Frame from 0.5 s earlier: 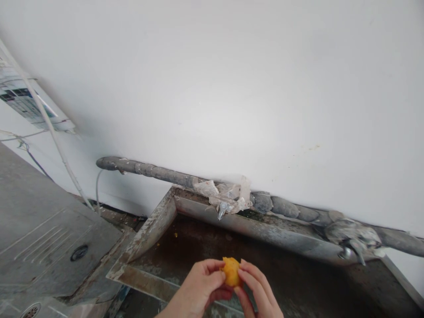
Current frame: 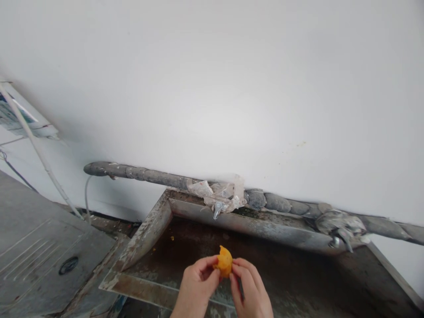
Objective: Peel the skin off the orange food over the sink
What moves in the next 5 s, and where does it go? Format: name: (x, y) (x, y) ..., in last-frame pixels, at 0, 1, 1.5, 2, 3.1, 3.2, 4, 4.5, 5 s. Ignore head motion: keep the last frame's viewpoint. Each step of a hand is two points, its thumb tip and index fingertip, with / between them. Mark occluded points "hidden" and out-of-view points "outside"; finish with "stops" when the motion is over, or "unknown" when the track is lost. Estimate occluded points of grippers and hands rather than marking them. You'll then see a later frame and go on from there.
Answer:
orange fruit: (225, 261) (229, 260) (274, 287) outside (227, 275) (224, 273) (218, 264) (216, 264) (220, 266)
orange peel scraps: hidden hidden hidden hidden (240, 276) (239, 272) (230, 262) (226, 256) (241, 266)
left hand: (225, 267)/(222, 260) (212, 266)/(211, 256) unknown
right hand: (235, 273)/(231, 268) (237, 262)/(236, 265) unknown

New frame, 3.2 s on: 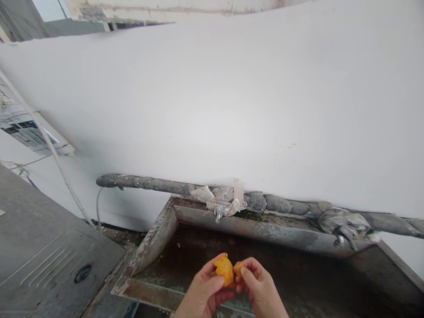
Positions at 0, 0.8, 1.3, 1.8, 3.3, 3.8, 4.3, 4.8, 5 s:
orange fruit: (225, 270) (219, 262) (217, 263) (221, 265) (217, 272) (217, 277) (217, 283) (217, 268) (217, 266)
orange peel scraps: (238, 269) (231, 261) (227, 256) (241, 264) hidden (228, 269) (231, 274) (235, 273) (231, 275)
left hand: (223, 276)/(225, 256) (221, 274)/(221, 252) (218, 271)/(219, 255) (217, 273)/(224, 257) (217, 276)/(222, 264) (218, 285)/(225, 267) (221, 291)/(225, 274) (217, 270)/(219, 259) (218, 269)/(219, 256)
right hand: (239, 265)/(239, 270) (226, 268)/(220, 267) (224, 260)/(224, 262) (239, 268)/(235, 258) (228, 267)/(226, 268) (226, 275)/(223, 275) (225, 277)/(223, 277) (230, 271)/(229, 268) (223, 275)/(224, 264)

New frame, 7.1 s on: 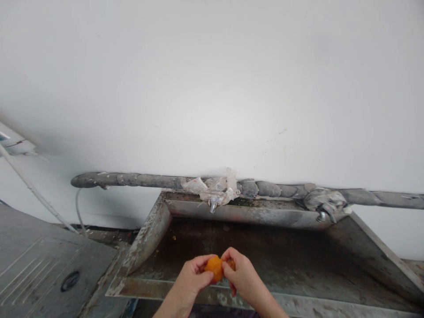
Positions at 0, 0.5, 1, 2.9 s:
orange fruit: (214, 269) (215, 261) (213, 252) (233, 248)
orange peel scraps: (231, 264) (227, 260) (230, 260) (370, 292)
left hand: (216, 274)/(217, 258) (211, 263)/(212, 253) (213, 255)/(212, 243) (230, 250)/(229, 239)
right hand: (224, 264)/(223, 265) (230, 253)/(229, 256) (221, 259)/(220, 254) (359, 279)/(353, 276)

